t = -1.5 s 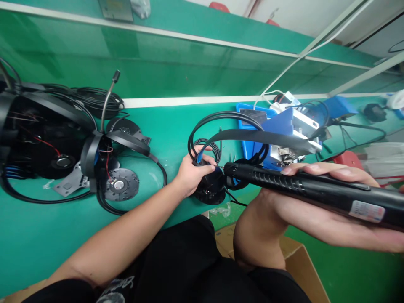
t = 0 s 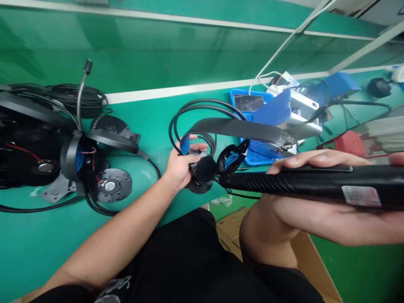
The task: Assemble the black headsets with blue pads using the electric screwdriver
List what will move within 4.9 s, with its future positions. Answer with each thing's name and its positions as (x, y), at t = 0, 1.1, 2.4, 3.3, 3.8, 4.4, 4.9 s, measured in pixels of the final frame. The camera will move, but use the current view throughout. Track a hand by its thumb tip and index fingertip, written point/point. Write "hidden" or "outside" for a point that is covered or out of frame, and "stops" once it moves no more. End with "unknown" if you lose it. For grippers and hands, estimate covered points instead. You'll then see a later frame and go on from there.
black headset with blue pad: (211, 147) (209, 150) (205, 155) (207, 146) (206, 148) (209, 156) (73, 96)
black electric screwdriver: (319, 185) (295, 178) (378, 152) (315, 159) (267, 164) (376, 209) (288, 131)
left hand: (201, 161)/(194, 140) (202, 160)/(193, 137) (205, 158)/(198, 148) (201, 163)/(197, 147) (200, 164)/(196, 149) (202, 163)/(196, 149) (103, 150)/(83, 145)
right hand: outside/(392, 155) outside/(342, 154) outside unknown

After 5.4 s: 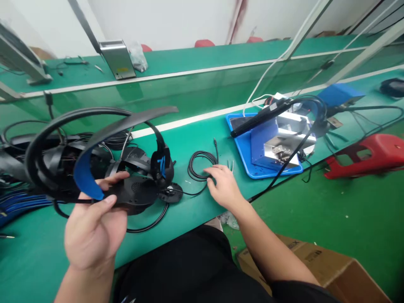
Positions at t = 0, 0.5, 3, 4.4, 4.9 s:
black headset with blue pad: (107, 164) (127, 184) (203, 239) (193, 254) (202, 256)
left hand: (117, 193)/(105, 190) (147, 224)/(126, 221) (180, 275)/(178, 287) (181, 229)/(197, 230) (189, 225)/(199, 221)
right hand: (211, 179)/(205, 173) (216, 192)/(209, 189) (203, 231)/(197, 228) (226, 277)/(224, 289) (226, 268)/(223, 255)

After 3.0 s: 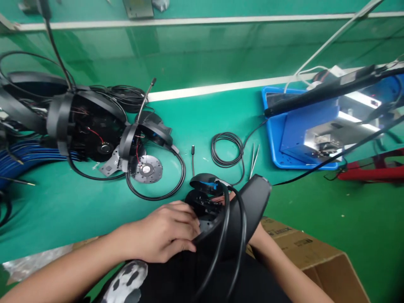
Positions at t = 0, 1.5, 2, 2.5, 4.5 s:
black headset with blue pad: (224, 219) (216, 233) (228, 238) (242, 236) (230, 228)
left hand: (203, 251)/(198, 259) (201, 206)/(219, 209) (212, 204)/(222, 202) (214, 210)/(221, 215) (216, 203)/(229, 214)
right hand: (222, 210)/(213, 206) (256, 263)/(251, 273) (255, 254)/(264, 247) (253, 240)/(256, 237) unknown

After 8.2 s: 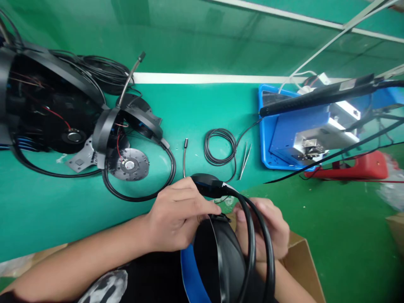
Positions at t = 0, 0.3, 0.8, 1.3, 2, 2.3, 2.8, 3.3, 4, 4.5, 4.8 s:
black headset with blue pad: (221, 240) (223, 236) (228, 232) (243, 221) (253, 208) (255, 208) (256, 211) (255, 215) (252, 216) stops
left hand: (206, 209)/(222, 217) (208, 205)/(220, 217) (210, 203)/(216, 213) (214, 197)/(223, 209) (218, 196)/(225, 205) (213, 195)/(236, 185) (215, 198)/(239, 183) (217, 199)/(239, 184) (216, 201)/(241, 186) stops
right hand: (238, 217)/(259, 207) (237, 202)/(243, 191) (236, 192)/(241, 192) (245, 187)/(248, 183) (245, 176)/(258, 183) (249, 177)/(253, 176) (250, 175)/(256, 176) (248, 174)/(258, 179) (248, 176)/(257, 180) (246, 180)/(254, 179) (254, 183)/(252, 179)

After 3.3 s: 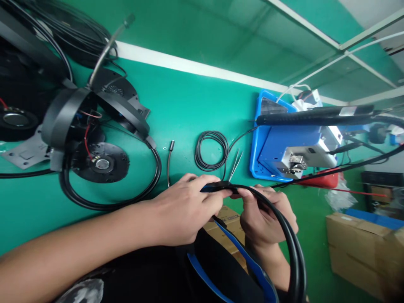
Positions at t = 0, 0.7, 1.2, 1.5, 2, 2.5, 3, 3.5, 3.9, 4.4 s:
black headset with blue pad: (240, 236) (238, 238) (237, 239) (237, 239) (238, 238) (238, 239) (238, 242) (237, 244) (238, 241) (238, 240)
left hand: (203, 213)/(227, 199) (201, 216)/(230, 202) (199, 214)/(228, 201) (198, 215)/(229, 200) (200, 215)/(221, 210) (201, 214)/(229, 198) (204, 214)/(220, 216) (207, 206)/(211, 216) (217, 196)/(216, 199) (221, 196)/(220, 199)
right hand: (238, 189)/(248, 196) (238, 191)/(247, 199) (235, 195)/(244, 196) (243, 201)/(243, 197) (237, 199)/(236, 197) (234, 199)/(237, 181) (230, 200)/(228, 191) (229, 198)/(227, 188) (228, 201)/(228, 189) (226, 207)/(229, 191)

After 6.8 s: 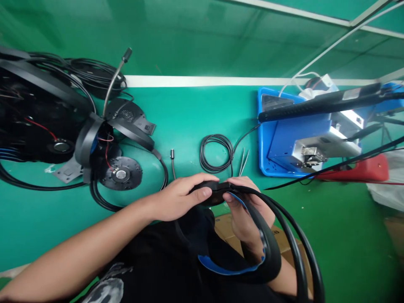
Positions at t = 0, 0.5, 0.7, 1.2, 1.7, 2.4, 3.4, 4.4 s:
black headset with blue pad: (243, 231) (243, 229) (243, 229) (235, 215) (220, 210) (219, 211) (226, 212) (226, 214)
left hand: (211, 192)/(221, 184) (215, 200)/(219, 186) (214, 202)/(213, 190) (219, 193)/(215, 189) (212, 198)/(218, 182) (216, 186)/(213, 189) (214, 186)/(215, 193) (213, 188)/(213, 193)
right hand: (224, 195)/(227, 186) (223, 189)/(225, 185) (221, 188)/(221, 185) (220, 183)/(224, 176) unknown

